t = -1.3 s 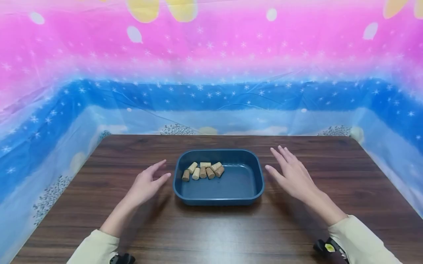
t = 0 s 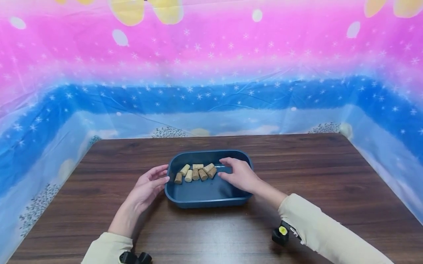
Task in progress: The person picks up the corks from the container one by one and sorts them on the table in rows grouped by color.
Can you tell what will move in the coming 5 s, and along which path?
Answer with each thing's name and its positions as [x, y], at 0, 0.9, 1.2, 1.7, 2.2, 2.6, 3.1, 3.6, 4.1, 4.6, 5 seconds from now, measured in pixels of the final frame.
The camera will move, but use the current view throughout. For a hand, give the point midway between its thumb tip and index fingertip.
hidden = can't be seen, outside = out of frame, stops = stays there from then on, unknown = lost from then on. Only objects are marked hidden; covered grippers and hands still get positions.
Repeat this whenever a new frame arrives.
brown cork: [212, 172] [213, 172] [212, 171] [212, 171] [209, 169] [208, 166] [217, 161] [233, 156] [246, 152] [254, 154] [259, 159]
right hand: [215, 164] [208, 168] [208, 170] [209, 168] [206, 166] [205, 164] [214, 160] [229, 154] [241, 151] [249, 152] [254, 157]

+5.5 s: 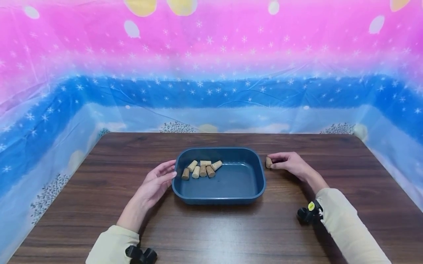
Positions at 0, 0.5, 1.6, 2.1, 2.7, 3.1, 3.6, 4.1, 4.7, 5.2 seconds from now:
right hand: [263, 160] [262, 160] [260, 160] [259, 159] [260, 159] [264, 152] [255, 141] [226, 149] [207, 163] [204, 168]

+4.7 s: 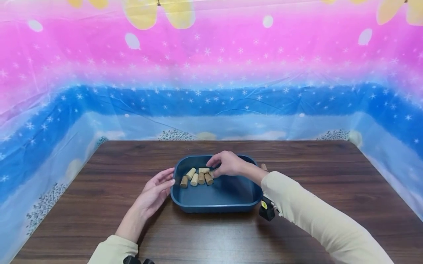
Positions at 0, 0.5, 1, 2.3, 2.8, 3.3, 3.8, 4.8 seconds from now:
brown cork: [209, 179] [209, 178] [209, 179] [211, 170] [221, 163] [233, 156] [245, 154] [265, 161]
right hand: [206, 169] [203, 174] [204, 178] [206, 168] [215, 161] [227, 155] [238, 152] [257, 158]

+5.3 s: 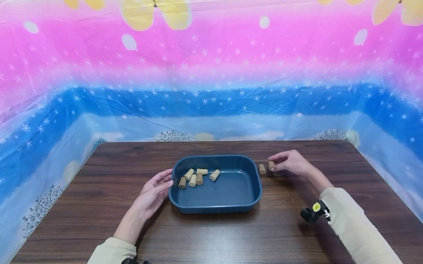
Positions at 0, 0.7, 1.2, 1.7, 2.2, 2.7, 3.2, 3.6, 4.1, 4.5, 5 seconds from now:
right hand: [263, 162] [267, 165] [266, 166] [267, 167] [266, 166] [266, 166] [268, 153] [257, 148] [232, 151] [214, 159] [203, 168]

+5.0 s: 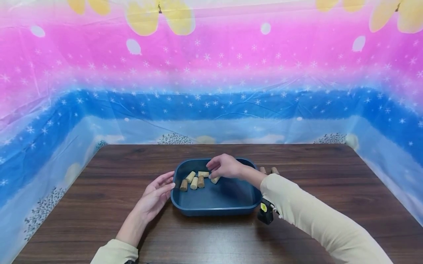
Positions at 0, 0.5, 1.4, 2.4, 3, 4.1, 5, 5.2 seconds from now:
brown cork: [201, 182] [201, 182] [201, 184] [203, 175] [210, 167] [242, 155] [272, 156] [278, 159]
right hand: [205, 170] [198, 176] [197, 182] [199, 172] [205, 164] [236, 154] [264, 155] [270, 156]

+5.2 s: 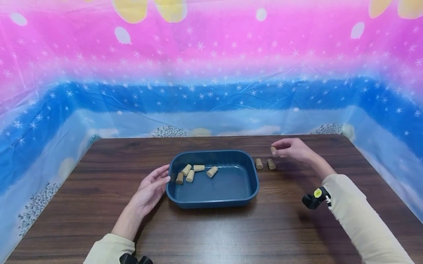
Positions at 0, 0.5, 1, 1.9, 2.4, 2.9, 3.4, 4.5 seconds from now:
brown cork: [274, 151] [283, 159] [282, 162] stops
right hand: [266, 149] [274, 155] [274, 159] [275, 160] [275, 146] [256, 141] [236, 148] [195, 156]

